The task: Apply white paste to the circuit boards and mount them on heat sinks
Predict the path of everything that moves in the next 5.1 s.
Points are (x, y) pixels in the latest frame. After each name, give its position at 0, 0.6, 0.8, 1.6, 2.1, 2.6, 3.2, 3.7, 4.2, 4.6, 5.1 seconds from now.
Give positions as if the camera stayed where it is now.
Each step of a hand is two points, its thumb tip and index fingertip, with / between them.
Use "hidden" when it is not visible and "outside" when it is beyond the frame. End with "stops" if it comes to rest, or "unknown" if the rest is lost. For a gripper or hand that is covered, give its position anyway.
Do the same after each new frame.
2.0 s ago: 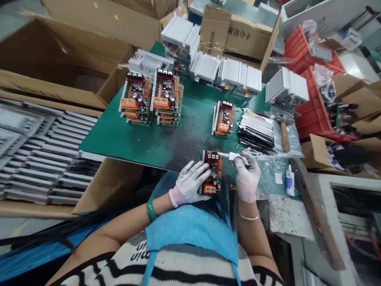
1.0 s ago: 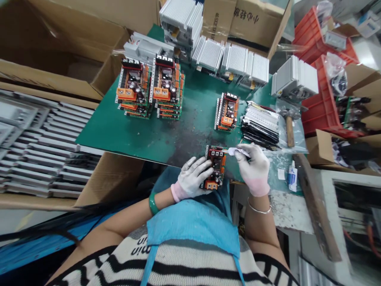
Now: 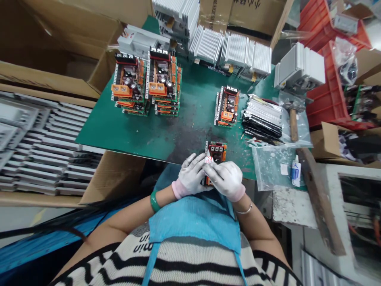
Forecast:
white paste tube: (211, 162) (239, 171) (228, 180) (232, 188) (220, 199) (211, 197) (249, 163) (244, 154) (245, 158) (245, 159) (244, 165)
left hand: (214, 183)/(212, 164) (215, 186)/(215, 165) (215, 186)/(215, 165) (217, 187)/(214, 165) (217, 188)/(214, 164) (216, 186)/(215, 165) (216, 186)/(212, 177) (214, 185)/(210, 179) stops
right hand: (209, 172)/(200, 168) (239, 172)/(240, 169) (229, 180)/(229, 179) (233, 188)/(232, 187) (221, 205)/(218, 205) (210, 207)/(205, 202) (250, 163)/(253, 159) (246, 154)/(247, 152) (245, 158)/(247, 156) (247, 159)/(247, 157) (246, 164)/(246, 163)

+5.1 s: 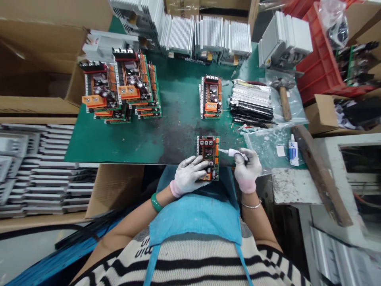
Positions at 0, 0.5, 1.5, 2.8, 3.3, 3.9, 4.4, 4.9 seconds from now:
white paste tube: (236, 154) (236, 160) (235, 166) (246, 148) (245, 148) (243, 150) (229, 140) (223, 139)
circuit board with orange terminals: (208, 158) (208, 158) (209, 158) (211, 86) stops
circuit board with orange terminals: (130, 75) (130, 75) (130, 75) (130, 75) (129, 75) (194, 141) (210, 157) (210, 157)
left hand: (210, 180)/(206, 175) (211, 180)/(205, 175) (212, 181)/(205, 175) (210, 110)/(211, 93) (173, 110)/(155, 80) (199, 167)/(199, 159) (215, 182)/(209, 158) (214, 176)/(210, 160)
right hand: (238, 154)/(238, 152) (236, 161)/(238, 159) (236, 167)/(238, 166) (249, 147)/(249, 144) (253, 147)/(249, 145) (251, 145)/(247, 145) (228, 141)/(231, 136) (222, 138)/(222, 135)

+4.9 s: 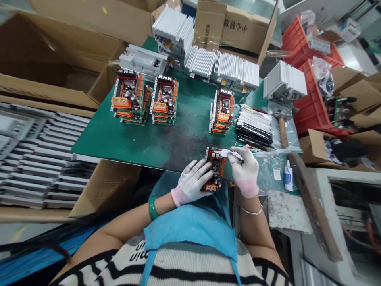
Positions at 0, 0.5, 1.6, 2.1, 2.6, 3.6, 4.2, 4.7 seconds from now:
white paste tube: (230, 154) (233, 153) (209, 166) (221, 168) (222, 185) (227, 203) (212, 202) (208, 202)
right hand: (229, 154)/(229, 151) (231, 152)/(231, 149) (207, 175)/(201, 172) (222, 174)/(221, 171) (218, 183)/(220, 182) (226, 205)/(226, 202) (211, 212)/(207, 209) (206, 208)/(204, 206)

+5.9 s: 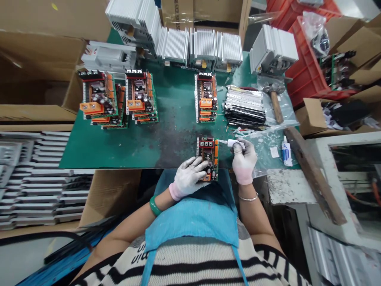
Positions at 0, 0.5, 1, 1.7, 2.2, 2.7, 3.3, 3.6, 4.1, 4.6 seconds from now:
white paste tube: (235, 144) (235, 148) (235, 150) (235, 158) (235, 159) (234, 161) (235, 163) (236, 165) (234, 167) (238, 169)
right hand: (236, 143)/(237, 142) (235, 147)/(236, 145) (236, 151)/(238, 148) (235, 159)/(236, 156) (235, 160)/(237, 158) (234, 161)/(235, 159) (237, 163)/(237, 161) (235, 164)/(235, 164) (234, 167)/(236, 166) (237, 171)/(240, 169)

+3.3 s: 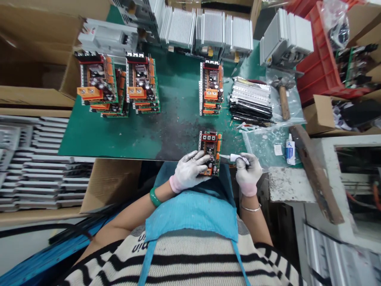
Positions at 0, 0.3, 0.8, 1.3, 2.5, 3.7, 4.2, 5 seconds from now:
white paste tube: (238, 159) (238, 160) (236, 163) (240, 165) (242, 148) (224, 138) (214, 139) (225, 150)
circuit board with orange terminals: (210, 153) (210, 154) (209, 154) (209, 153) (210, 70) stops
circuit board with orange terminals: (140, 77) (140, 77) (140, 77) (140, 77) (138, 80) (204, 157) stops
left hand: (212, 176)/(207, 170) (212, 176)/(207, 169) (211, 176)/(207, 170) (211, 176)/(206, 168) (141, 102)/(136, 86) (208, 179)/(204, 158) stops
right hand: (239, 158)/(239, 157) (238, 160)/(237, 160) (236, 163)/(238, 162) (239, 166)/(242, 164) (248, 145)/(246, 145) (221, 140)/(225, 136) (211, 137)/(210, 136) (222, 151)/(224, 148)

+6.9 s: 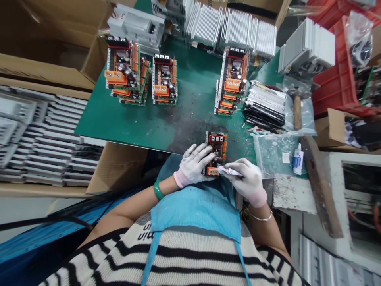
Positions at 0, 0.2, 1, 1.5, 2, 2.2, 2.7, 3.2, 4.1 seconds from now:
white paste tube: (227, 171) (230, 174) (219, 187) (209, 187) (252, 156) (248, 147) (246, 145) (244, 149) (244, 156)
left hand: (217, 176)/(215, 154) (218, 177)/(215, 154) (218, 180)/(215, 153) (217, 176)/(215, 154) (216, 176)/(215, 168) (215, 177)/(212, 169) stops
right hand: (223, 171)/(223, 168) (227, 173)/(228, 171) (222, 193)/(220, 190) (207, 193)/(207, 189) (250, 157)/(254, 151) (247, 148)/(247, 144) (246, 144)/(245, 142) (244, 148)/(243, 146) (244, 156)/(243, 155)

